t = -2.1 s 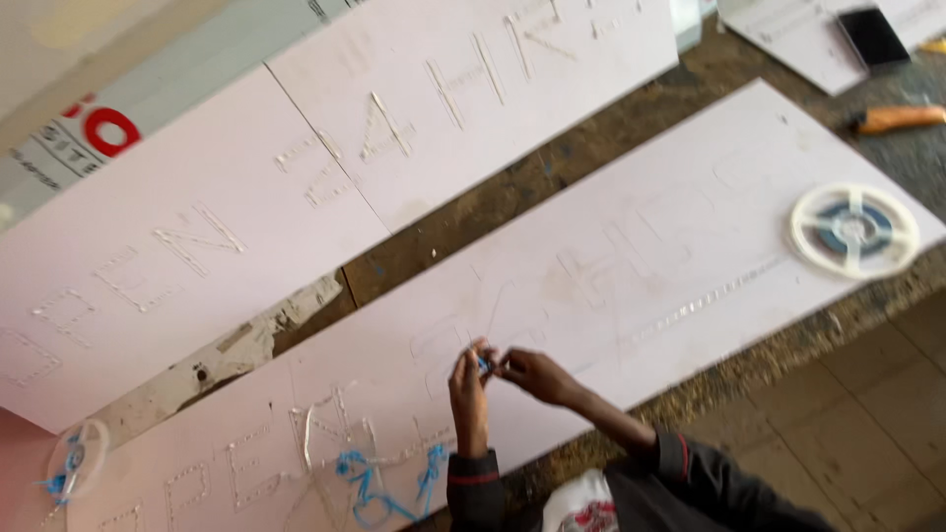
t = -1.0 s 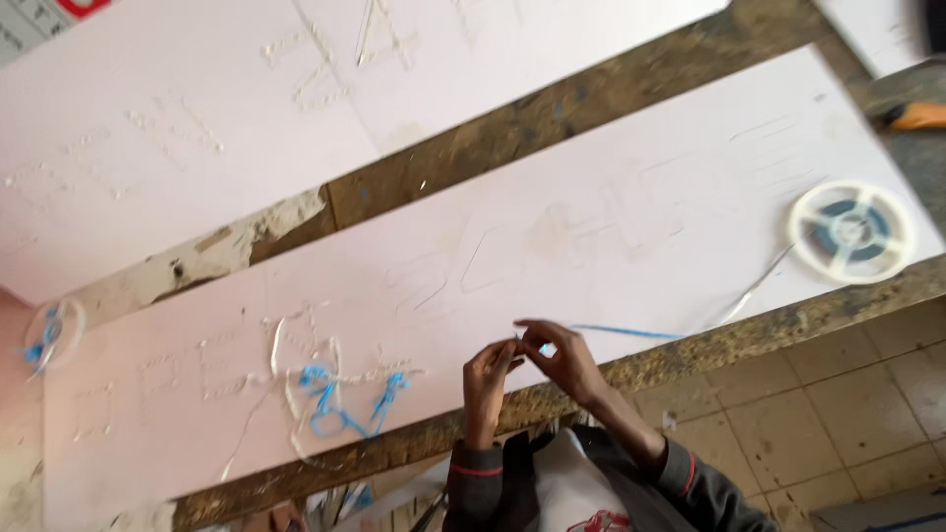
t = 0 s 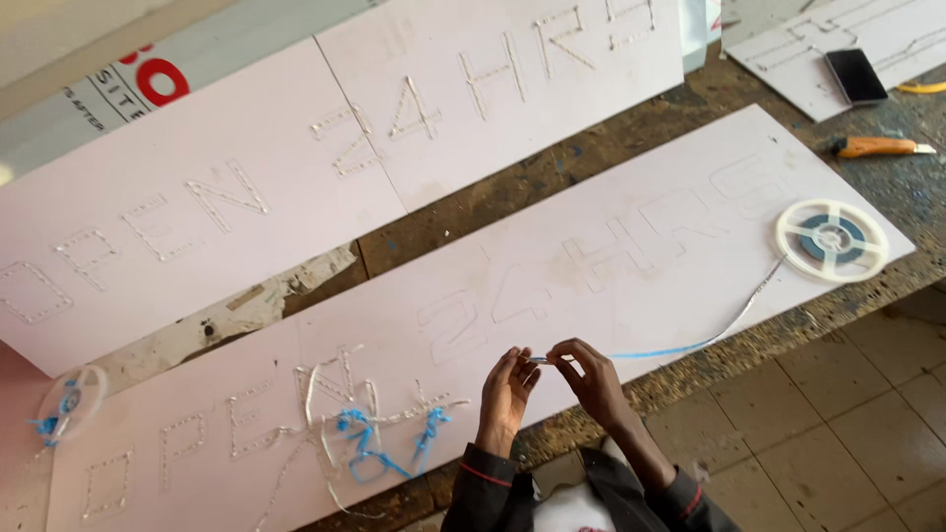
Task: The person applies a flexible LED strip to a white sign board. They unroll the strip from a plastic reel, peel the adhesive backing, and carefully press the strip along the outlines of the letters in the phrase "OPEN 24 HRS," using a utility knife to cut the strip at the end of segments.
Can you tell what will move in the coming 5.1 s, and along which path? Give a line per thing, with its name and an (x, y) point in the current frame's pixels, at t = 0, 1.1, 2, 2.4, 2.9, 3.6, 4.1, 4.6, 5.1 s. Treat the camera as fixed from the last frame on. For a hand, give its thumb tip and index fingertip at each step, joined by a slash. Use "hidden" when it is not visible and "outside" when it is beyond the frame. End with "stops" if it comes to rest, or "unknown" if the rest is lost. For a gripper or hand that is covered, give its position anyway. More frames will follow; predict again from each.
flexible LED strip with blue backing: (665, 352) (567, 294) (563, 283) (567, 284) (570, 284) (563, 280) (573, 282) (572, 282) (589, 279)
left hand: (515, 352)/(519, 348) (403, 328)/(400, 327) (419, 325)/(419, 327) (423, 325)/(420, 326) (425, 329)/(416, 326) (454, 329)/(426, 324) (451, 335)/(430, 320) (419, 313)/(421, 312) (423, 312)/(429, 309)
right hand: (550, 358)/(549, 357) (431, 286)/(429, 283) (425, 312)/(426, 315) (426, 318)/(429, 319) (423, 320)/(427, 320) (424, 315)/(425, 316) (414, 304)/(431, 310) (426, 299)/(437, 304) (443, 299)/(451, 300)

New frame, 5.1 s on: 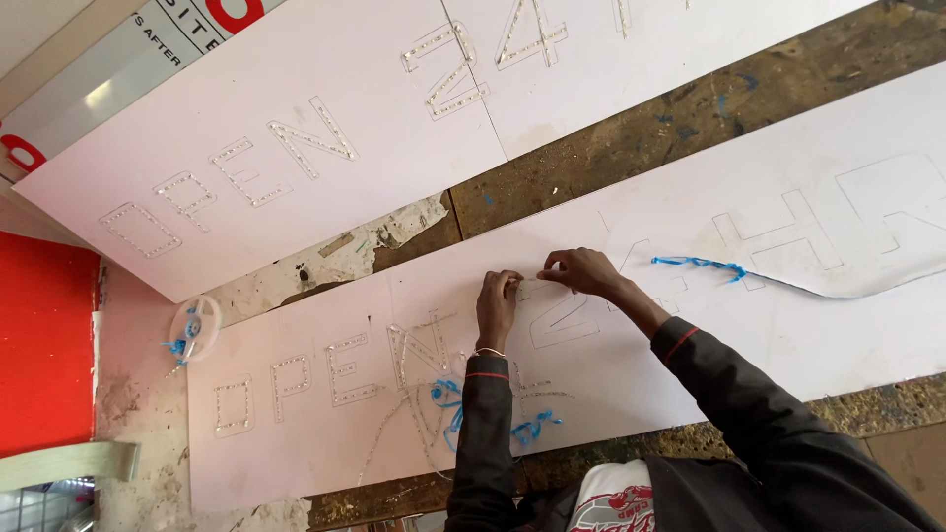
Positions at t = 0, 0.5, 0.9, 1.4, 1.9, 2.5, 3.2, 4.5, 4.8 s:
flexible LED strip with blue backing: (727, 267) (719, 270) (720, 273) (728, 275) (723, 277) (727, 276) (728, 279) (721, 286) (721, 289)
left hand: (514, 282)/(520, 279) (515, 284)/(512, 274) (516, 285)/(519, 278) (507, 289)/(508, 282) (515, 288)/(520, 280) (515, 281)/(520, 281) (517, 282)/(512, 288) (512, 286)/(504, 289) (511, 287)/(503, 289)
right hand: (540, 274)/(547, 273) (515, 280)/(522, 282) (521, 279)/(524, 283) (515, 286)/(524, 283) (521, 276)/(529, 283) (524, 280)/(532, 281) (518, 284)/(530, 290) (544, 283)/(553, 282) (543, 282)/(553, 283)

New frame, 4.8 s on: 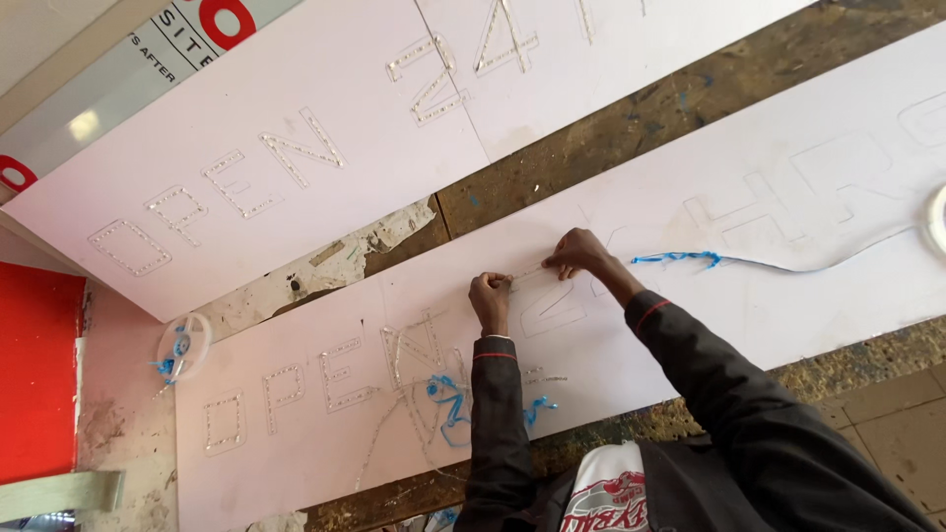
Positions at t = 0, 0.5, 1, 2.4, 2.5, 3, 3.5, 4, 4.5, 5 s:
white plastic LED reel: (939, 222) (939, 222) (939, 222) (939, 222) (939, 222) (939, 222) outside outside outside outside
flexible LED strip with blue backing: (712, 257) (714, 267) (716, 268) (699, 275) (689, 275) (700, 290) (684, 288) (752, 252) (702, 281) (658, 307)
left hand: (511, 276)/(504, 279) (544, 271)/(542, 262) (570, 257)/(569, 255) (574, 251)/(570, 247) (569, 256)/(566, 252) (584, 240)/(579, 231) (897, 237)/(893, 232) (739, 257)/(738, 255) unknown
right hand: (543, 265)/(553, 266) (556, 258)/(570, 268) (570, 256)/(571, 262) (579, 266)/(590, 271) (574, 268)/(587, 279) (762, 274)/(782, 261) (914, 249)/outside (911, 263)/outside (892, 268)/outside outside

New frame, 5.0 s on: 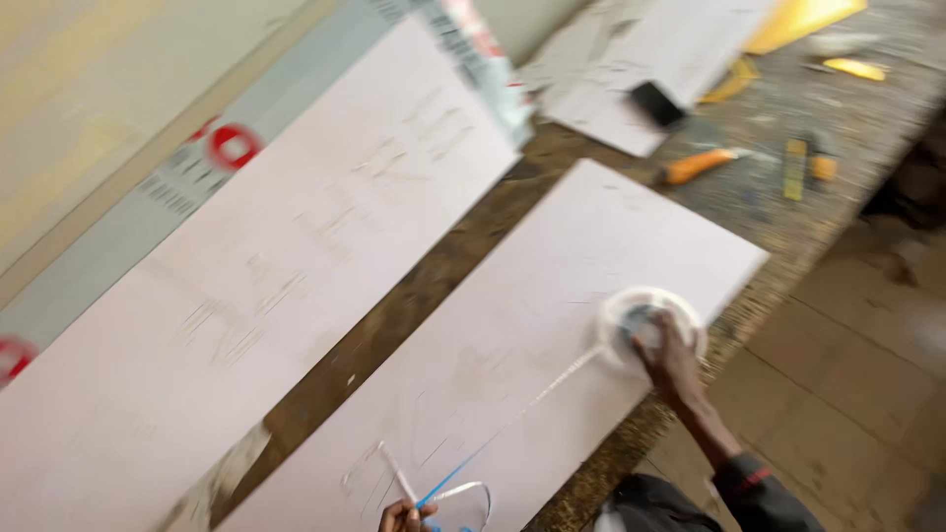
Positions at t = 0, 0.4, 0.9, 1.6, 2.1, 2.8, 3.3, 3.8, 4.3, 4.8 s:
white plastic LED reel: (647, 331) (608, 327) (566, 324) (579, 359) (536, 373) stops
flexible LED strip with blue backing: (458, 467) (452, 512) outside outside (415, 504) (398, 517) stops
left hand: (413, 508)/(414, 502) outside outside outside outside outside outside outside outside outside
right hand: (626, 339)/(641, 314) (607, 326)/(610, 284) (590, 329)/(587, 289) (575, 301)/(619, 276) (397, 512)/(432, 523) (399, 525)/(408, 527) (395, 522)/(405, 526) stops

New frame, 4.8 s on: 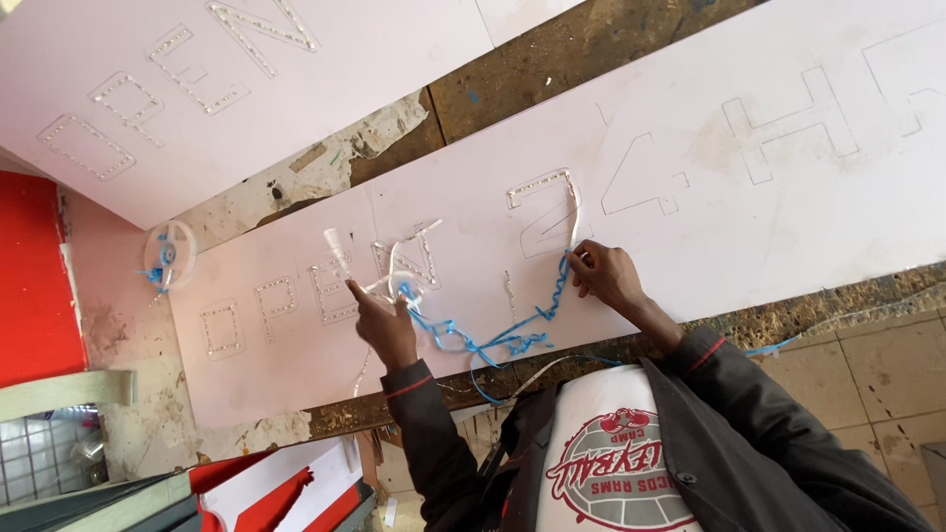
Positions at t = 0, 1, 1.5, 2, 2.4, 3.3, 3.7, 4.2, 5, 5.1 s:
flexible LED strip with blue backing: (568, 256) (565, 255) (570, 230) (568, 237) (573, 233) (576, 230) (578, 222) (574, 219) (557, 234) (558, 233)
tangle of strip offcuts and blue backing: (399, 290) (402, 274) (404, 268) (415, 263) (418, 264) (411, 268) (403, 268) stops
left hand: (402, 299)/(349, 281) (462, 276)/(447, 265) (446, 273)/(444, 268) (402, 258)/(400, 253) (410, 266)/(389, 242) (384, 249)/(350, 230) (558, 192)/(561, 184) (574, 201)/(569, 183) (555, 226)/(556, 228) (558, 228)/(558, 231)
right hand: (565, 256)/(571, 263) (560, 255)/(568, 264) (566, 226)/(584, 218) (557, 213)/(573, 222) (563, 216)/(573, 224) (566, 216)/(578, 221) (577, 207)/(578, 212) (564, 219)/(577, 225) (577, 258)/(573, 262) (595, 228)/(593, 231)

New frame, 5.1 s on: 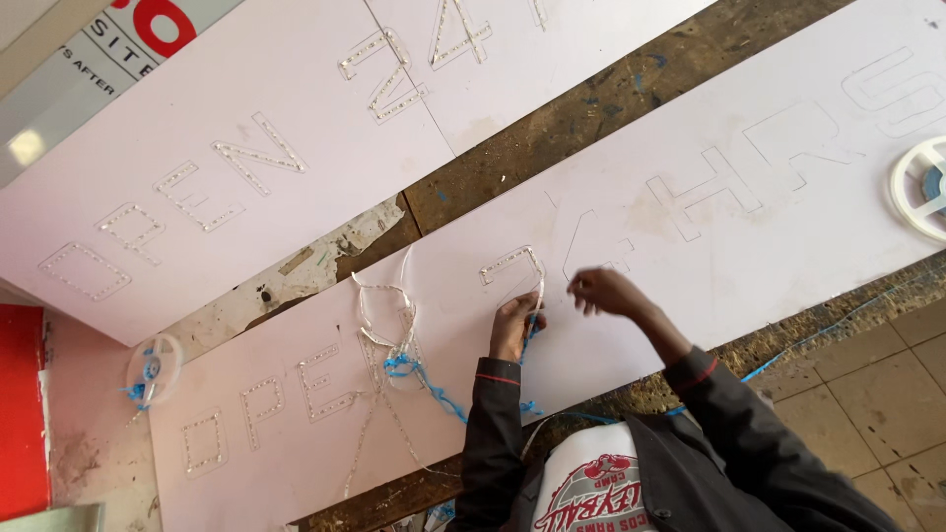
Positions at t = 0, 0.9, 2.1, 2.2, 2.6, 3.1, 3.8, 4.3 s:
flexible LED strip with blue backing: (538, 299) (531, 291) (521, 297) (520, 298) (512, 305) (495, 321) (489, 358) (509, 332)
left hand: (537, 294)/(538, 297) (529, 306)/(527, 297) (507, 308)/(505, 317) (506, 309)/(504, 318) (504, 309)/(501, 318) (487, 326)/(482, 330) (464, 404)/(467, 412) (506, 312)/(505, 312)
right hand: (570, 290)/(569, 293) (530, 273)/(532, 282) (547, 271)/(545, 269) (547, 272)/(543, 268) (526, 309)/(537, 273) (508, 334)/(509, 303) (505, 317)/(491, 326) (502, 338)/(503, 348)

